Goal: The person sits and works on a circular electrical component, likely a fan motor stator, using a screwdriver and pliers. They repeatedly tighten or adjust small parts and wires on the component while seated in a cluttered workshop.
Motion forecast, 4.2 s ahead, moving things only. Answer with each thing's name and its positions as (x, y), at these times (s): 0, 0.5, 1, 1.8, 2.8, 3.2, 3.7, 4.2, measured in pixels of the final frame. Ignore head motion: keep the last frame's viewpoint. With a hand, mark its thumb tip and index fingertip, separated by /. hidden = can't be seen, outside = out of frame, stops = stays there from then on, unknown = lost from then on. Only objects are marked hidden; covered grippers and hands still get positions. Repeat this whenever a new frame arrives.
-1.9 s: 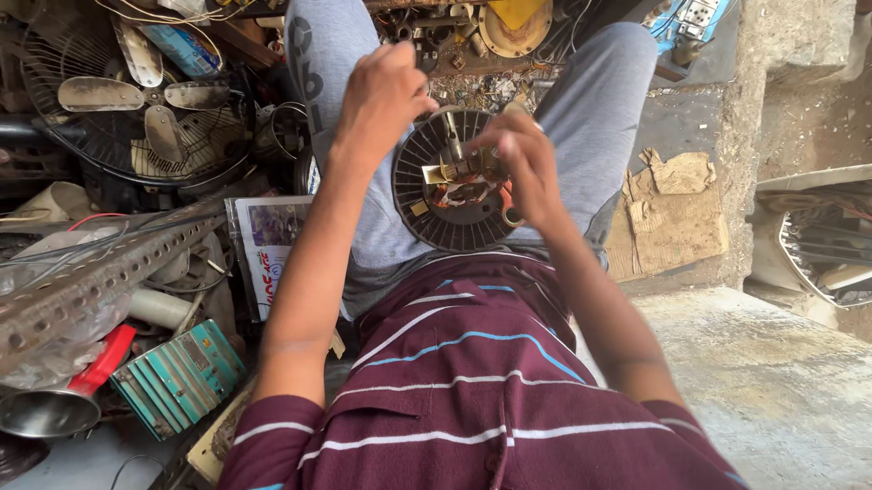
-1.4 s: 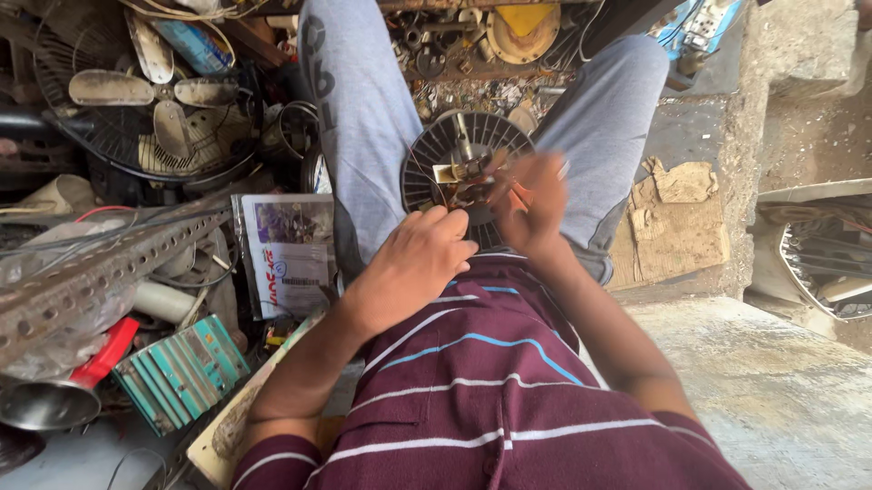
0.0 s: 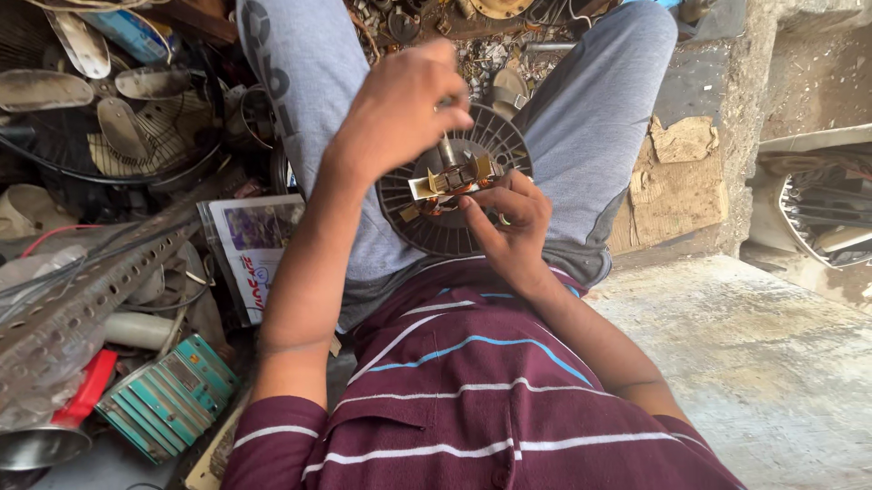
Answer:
motor armature on round black ribbed base: (454, 181) (449, 180) (450, 183) (455, 176) (459, 199) (468, 199) (454, 189) (465, 158)
left hand: (473, 122)/(453, 113) (428, 225)/(412, 219) (443, 237)/(436, 239) (460, 230)/(447, 229) (431, 265)/(431, 253) (438, 241)/(434, 214) (452, 246)/(434, 201) (472, 264)/(462, 253)
right hand: (464, 203)/(471, 201) (502, 126)/(455, 163) (440, 6)/outside outside (465, 244)/(449, 231) (455, 276)/(454, 266) (441, 268)/(448, 265) (474, 202)/(512, 140)

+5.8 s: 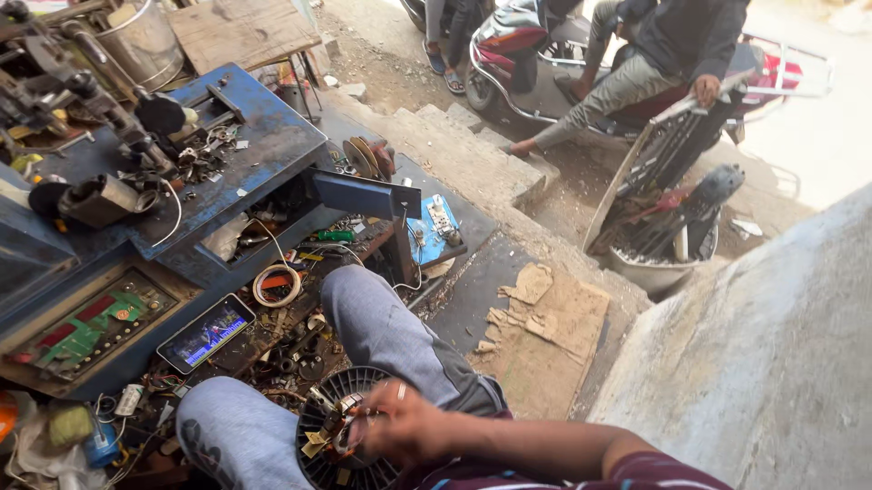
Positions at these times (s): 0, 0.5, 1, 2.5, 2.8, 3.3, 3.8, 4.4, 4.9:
right hand: (370, 451)/(360, 430) (378, 450)/(382, 449) (359, 430)/(362, 433) (315, 383)/(321, 408) (362, 463)/(347, 459) (345, 405)/(347, 400) (362, 451)/(353, 447) (331, 387)/(330, 409) (361, 460)/(349, 453)

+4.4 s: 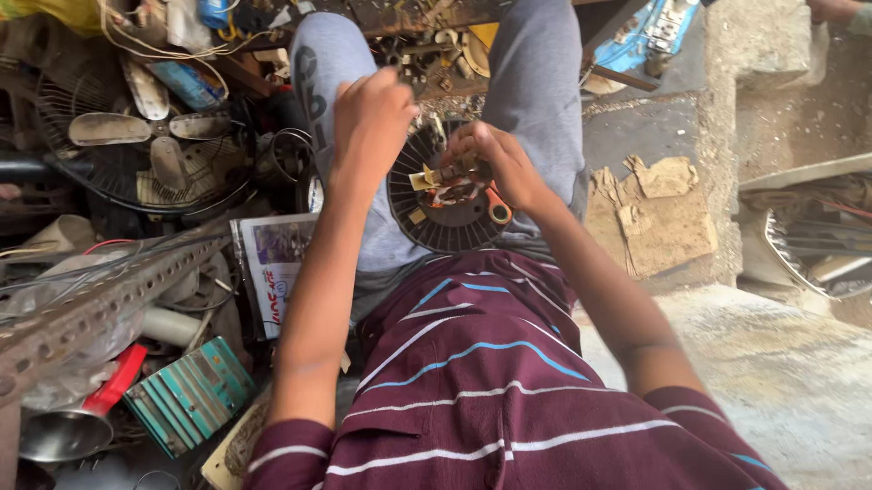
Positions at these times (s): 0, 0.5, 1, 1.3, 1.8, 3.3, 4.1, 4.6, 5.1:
left hand: (414, 111)/(403, 118) (440, 219)/(434, 221) (409, 118)/(397, 129) (453, 259)/(447, 247) (457, 113)/(436, 104) (449, 256)/(445, 253) (436, 242)/(429, 232) (462, 235)/(448, 237) (417, 104)/(404, 110)
right hand: (482, 134)/(458, 151) (457, 221)/(455, 209) (473, 128)/(452, 156) (474, 192)/(474, 177) (478, 160)/(479, 161) (471, 213)/(468, 209) (479, 134)/(460, 151) (465, 229)/(462, 216) (476, 134)/(457, 148)

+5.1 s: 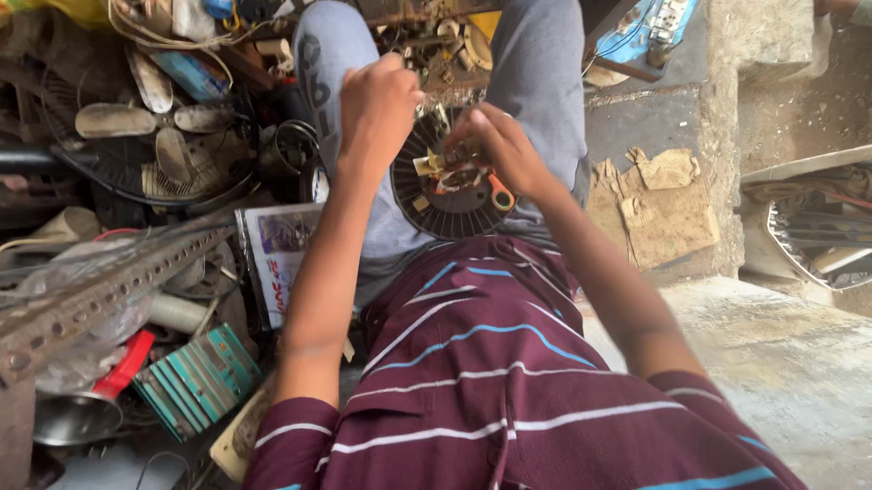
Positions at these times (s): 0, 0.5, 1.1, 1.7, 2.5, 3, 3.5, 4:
motor armature on round black ribbed base: (452, 167) (457, 168) (457, 173) (468, 183) (458, 170) (475, 175) (460, 174) (489, 161)
left hand: (423, 98)/(411, 103) (450, 217)/(447, 226) (401, 132)/(391, 141) (474, 124)/(463, 129) (447, 226)/(446, 234) (473, 160)/(461, 163) (426, 167)/(416, 175) (462, 175)/(460, 183)
right hand: (481, 125)/(463, 140) (470, 218)/(467, 207) (482, 112)/(462, 138) (470, 191)/(477, 183) (463, 223)/(460, 206) (470, 200)/(473, 192) (482, 116)/(458, 149) (467, 214)/(472, 204)

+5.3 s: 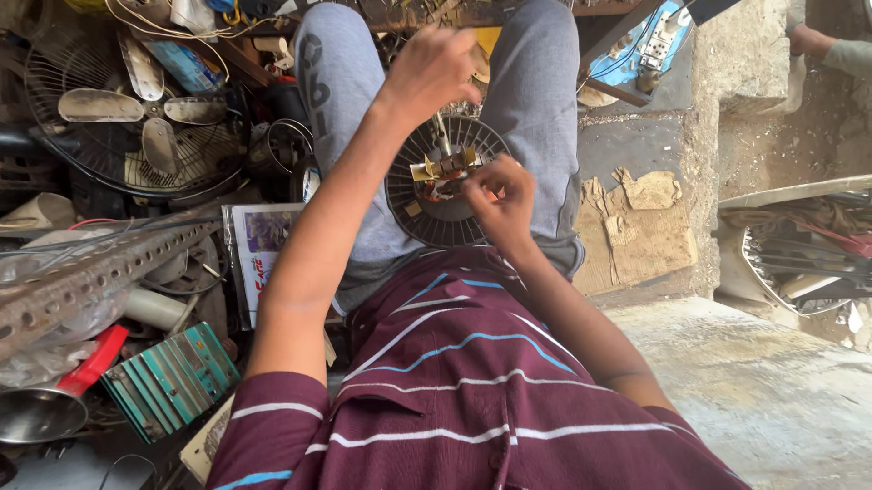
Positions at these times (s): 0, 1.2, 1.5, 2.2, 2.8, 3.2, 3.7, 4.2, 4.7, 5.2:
left hand: (482, 104)/(460, 75) (459, 112)/(447, 104) (491, 131)/(483, 121) (465, 101)/(452, 94) (492, 133)/(476, 122) (459, 126)/(450, 118) (410, 114)/(399, 115) (432, 197)/(427, 192) (445, 199)/(437, 197) (453, 223)/(451, 216)
right hand: (471, 180)/(479, 179) (470, 182)/(477, 180) (468, 177)/(484, 166) (486, 142)/(477, 127) (487, 170)/(489, 169) (463, 191)/(473, 193) (486, 136)/(465, 136) (481, 143)/(456, 150) (485, 144)/(458, 154) (466, 175)/(476, 142)

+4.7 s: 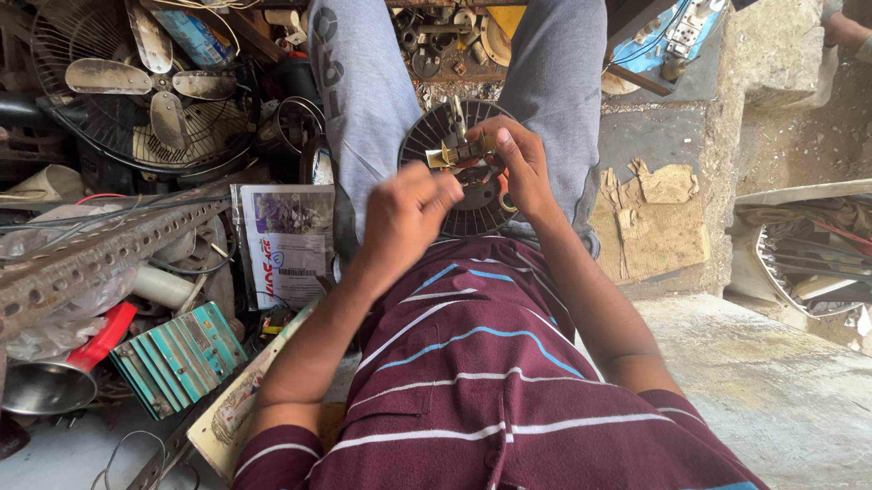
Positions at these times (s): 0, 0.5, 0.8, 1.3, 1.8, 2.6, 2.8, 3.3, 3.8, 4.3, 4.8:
motor armature on round black ribbed base: (463, 158) (463, 155) (460, 149) (464, 151) (470, 148) (477, 150) stops
left hand: (456, 187)/(449, 183) (463, 211)/(461, 203) (460, 203)/(461, 193) (451, 201)/(451, 194) (466, 89)/(452, 84) (483, 196)/(482, 184) (479, 199)/(476, 193) (475, 198)/(465, 198) (471, 205)/(473, 197) (471, 198)/(466, 198) (472, 196)/(462, 197)
right hand: (501, 130)/(471, 139) (478, 162)/(491, 127) (469, 161)/(469, 157) (470, 192)/(465, 177) (498, 146)/(499, 137) (490, 180)/(489, 166) (489, 181)/(493, 160) (484, 175)/(489, 163) stops

